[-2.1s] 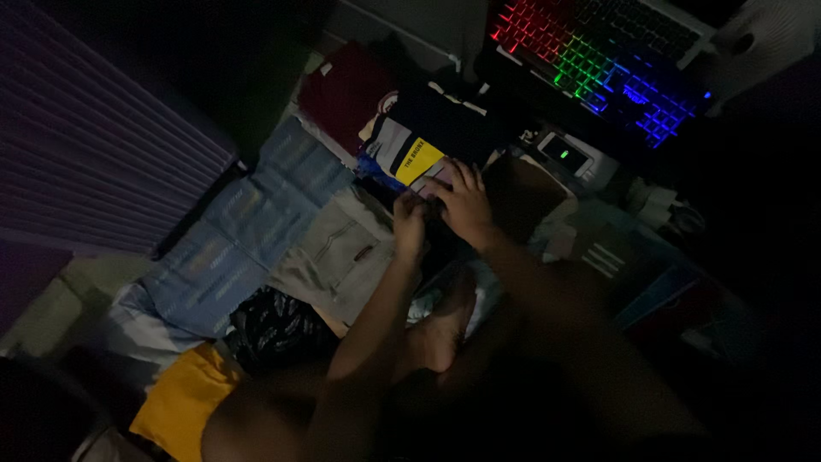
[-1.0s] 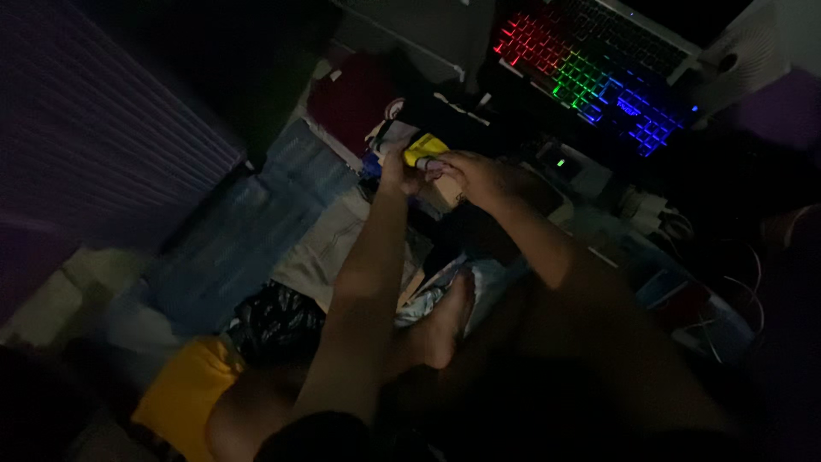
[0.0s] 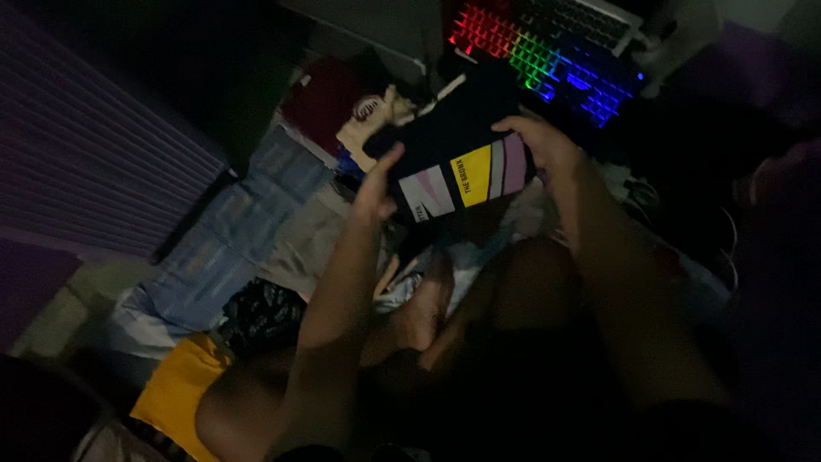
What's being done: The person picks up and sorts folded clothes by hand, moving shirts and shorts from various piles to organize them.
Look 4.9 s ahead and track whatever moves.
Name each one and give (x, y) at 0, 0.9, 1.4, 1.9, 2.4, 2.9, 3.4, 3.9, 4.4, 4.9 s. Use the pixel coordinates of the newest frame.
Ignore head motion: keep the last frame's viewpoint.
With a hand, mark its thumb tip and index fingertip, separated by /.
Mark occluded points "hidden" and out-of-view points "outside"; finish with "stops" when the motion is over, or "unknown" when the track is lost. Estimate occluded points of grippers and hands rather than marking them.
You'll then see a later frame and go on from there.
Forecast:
navy shirt with yellow and lilac print: (455, 148) (498, 189) (499, 192) (517, 172) (435, 199) (413, 222) (300, 189) (276, 200) (278, 203) (273, 191)
left hand: (392, 141)/(405, 138) (481, 226)/(465, 218) (485, 217)/(467, 206) (482, 204)/(455, 183) (409, 230)/(419, 230) (379, 252)/(386, 249) (255, 228)/(265, 218) (252, 230)/(245, 223) (253, 234)/(228, 218) (369, 201)/(370, 178)
right hand: (494, 125)/(501, 117) (541, 160)/(543, 139) (531, 168)/(540, 143) (560, 145)/(580, 115) (473, 181)/(484, 152) (443, 204)/(448, 176) (321, 158)/(321, 132) (284, 178)/(285, 147) (301, 192)/(297, 153) (452, 149)/(446, 141)

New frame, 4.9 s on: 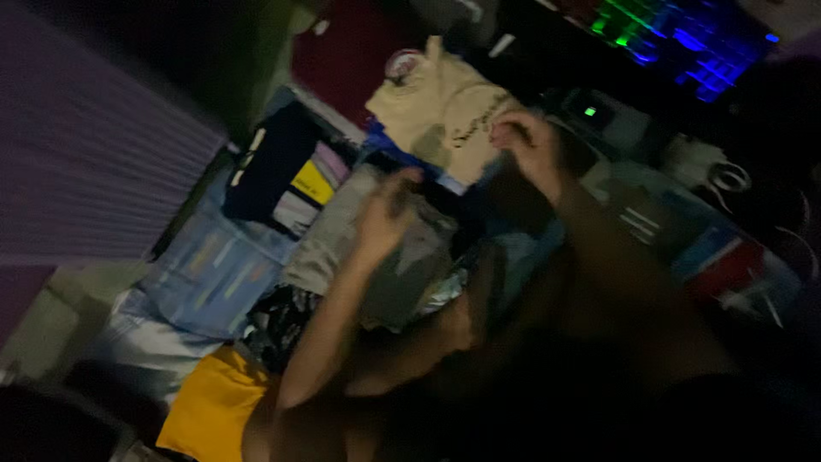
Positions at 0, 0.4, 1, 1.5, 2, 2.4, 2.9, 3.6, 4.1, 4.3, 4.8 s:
brown polo shirt with cream collar: (529, 195) (557, 168) (552, 171) (615, 125) (549, 176) (413, 226) (268, 202) (284, 192) (284, 184) stops
left hand: (412, 201)/(412, 173) (529, 192)/(507, 169) (532, 183)/(530, 192) (636, 170)/(620, 138) (496, 168)/(501, 165) (405, 241)/(395, 223) (266, 224)/(236, 193) (297, 217)/(255, 199) (347, 196)/(337, 172) (435, 202)/(433, 182) (426, 167)/(438, 170)
right hand: (504, 131)/(497, 122) (567, 164)/(570, 156) (559, 161)/(571, 149) (640, 139)/(608, 111) (591, 144)/(546, 133) (428, 209)/(430, 192) (299, 189)/(284, 142) (315, 198)/(302, 153) (427, 183)/(420, 153) (471, 199)/(449, 159) (472, 169)/(468, 140)

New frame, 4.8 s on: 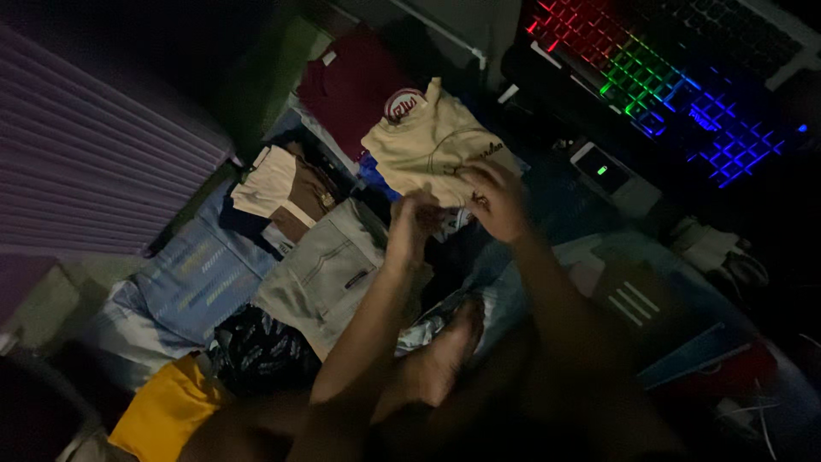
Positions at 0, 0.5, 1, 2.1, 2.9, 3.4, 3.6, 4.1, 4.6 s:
cream shirt with script lettering: (439, 151) (430, 151) (449, 178) (453, 191) (291, 206) (289, 207) (284, 199) stops
left hand: (417, 196)/(430, 199) (421, 173)/(390, 159) (426, 208)/(420, 185) (410, 212)/(384, 182) (286, 240)/(256, 233) (303, 238)/(253, 209) (315, 251)/(276, 205) (316, 254)/(272, 205) (317, 237)/(278, 195)
right hand: (465, 202)/(463, 173) (440, 208)/(439, 177) (501, 156)/(483, 163) (479, 176)/(484, 141) (307, 217)/(294, 179) (311, 234)/(279, 190) (307, 247)/(284, 198) (308, 242)/(287, 196) (297, 214)/(286, 184)

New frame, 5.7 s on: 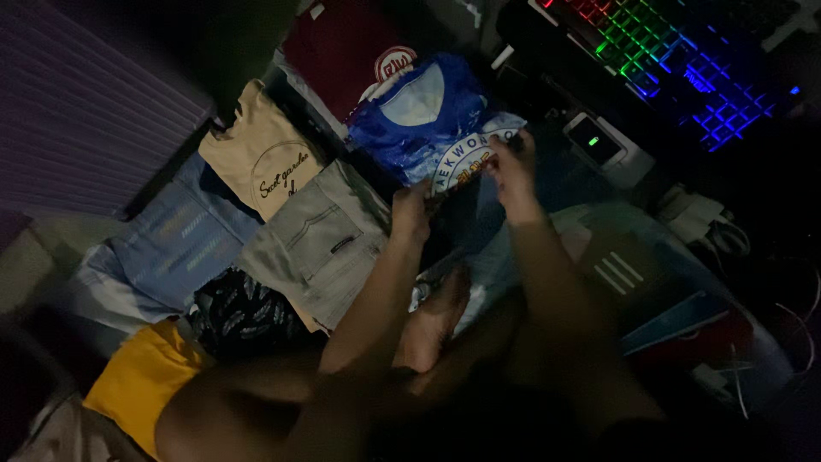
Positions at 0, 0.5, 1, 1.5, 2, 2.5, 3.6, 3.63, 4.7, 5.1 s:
blue taekwondo shirt: (434, 128) (431, 129) (440, 140) (443, 145) (390, 142) (248, 172) (245, 172) (247, 170) (268, 168) (268, 168)
left hand: (428, 179)/(430, 188) (414, 166)/(420, 165) (405, 168)/(420, 163) (397, 165)/(419, 155) (352, 157)/(360, 148) (235, 194)/(235, 183) (286, 201)/(247, 168) (290, 204)/(253, 169) (285, 192)/(260, 161) (373, 233)/(354, 199)
right hand: (494, 141)/(516, 129) (488, 136)/(496, 129) (492, 141)/(490, 137) (493, 146)/(487, 149) (449, 144)/(443, 141) (309, 172)/(307, 137) (286, 191)/(268, 156) (286, 192)/(271, 157) (281, 184)/(268, 151) (373, 237)/(368, 204)

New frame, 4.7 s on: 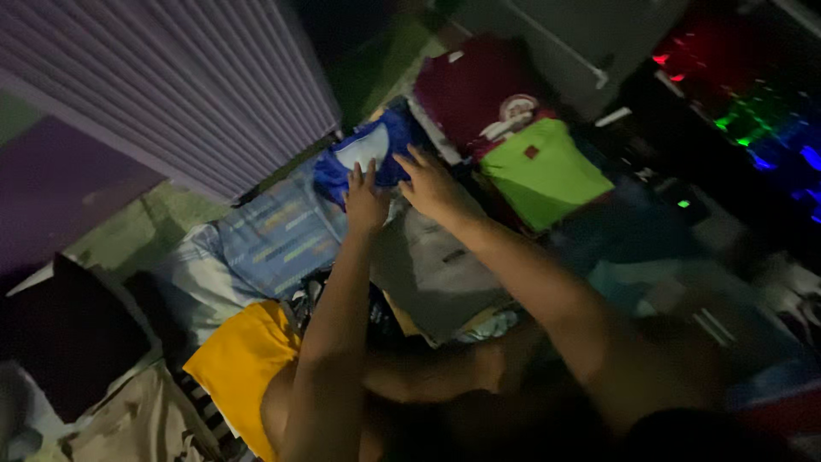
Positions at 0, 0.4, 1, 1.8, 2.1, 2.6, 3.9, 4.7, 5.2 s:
left hand: (391, 195)/(376, 163) (479, 246)/(467, 211) (455, 256)/(453, 220) (447, 258)/(433, 223) (447, 257)/(434, 222) (448, 258)/(435, 225) (462, 253)/(467, 218) (532, 227)/(520, 198) (536, 232)/(539, 243)
right hand: (403, 186)/(398, 154) (485, 249)/(485, 217) (468, 254)/(472, 221) (453, 250)/(459, 216) (454, 252)/(458, 217) (455, 252)/(456, 218) (468, 244)/(471, 208) (586, 208)/(608, 200) (594, 195)/(595, 182)

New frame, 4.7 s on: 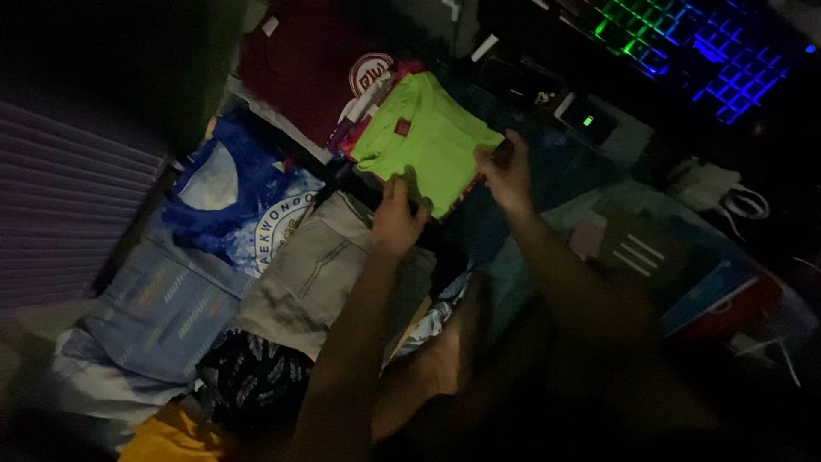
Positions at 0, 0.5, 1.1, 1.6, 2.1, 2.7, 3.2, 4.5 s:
lime green shirt: (427, 144) (430, 146) (473, 166) (448, 140) (453, 148) (491, 110) (440, 155) (463, 169)
left hand: (428, 203)/(405, 175) (432, 208)/(444, 214) (453, 187)/(459, 176) (407, 159)/(404, 131) (411, 141)/(419, 133) (414, 151)/(388, 104) (374, 164)/(418, 145) (408, 164)/(439, 149)
right hand: (482, 156)/(501, 138) (476, 146)/(476, 129) (514, 139)/(508, 144) (499, 137)/(499, 97) (487, 141)/(468, 137) (488, 141)/(500, 110) (476, 155)/(502, 112) (492, 142)/(495, 135)

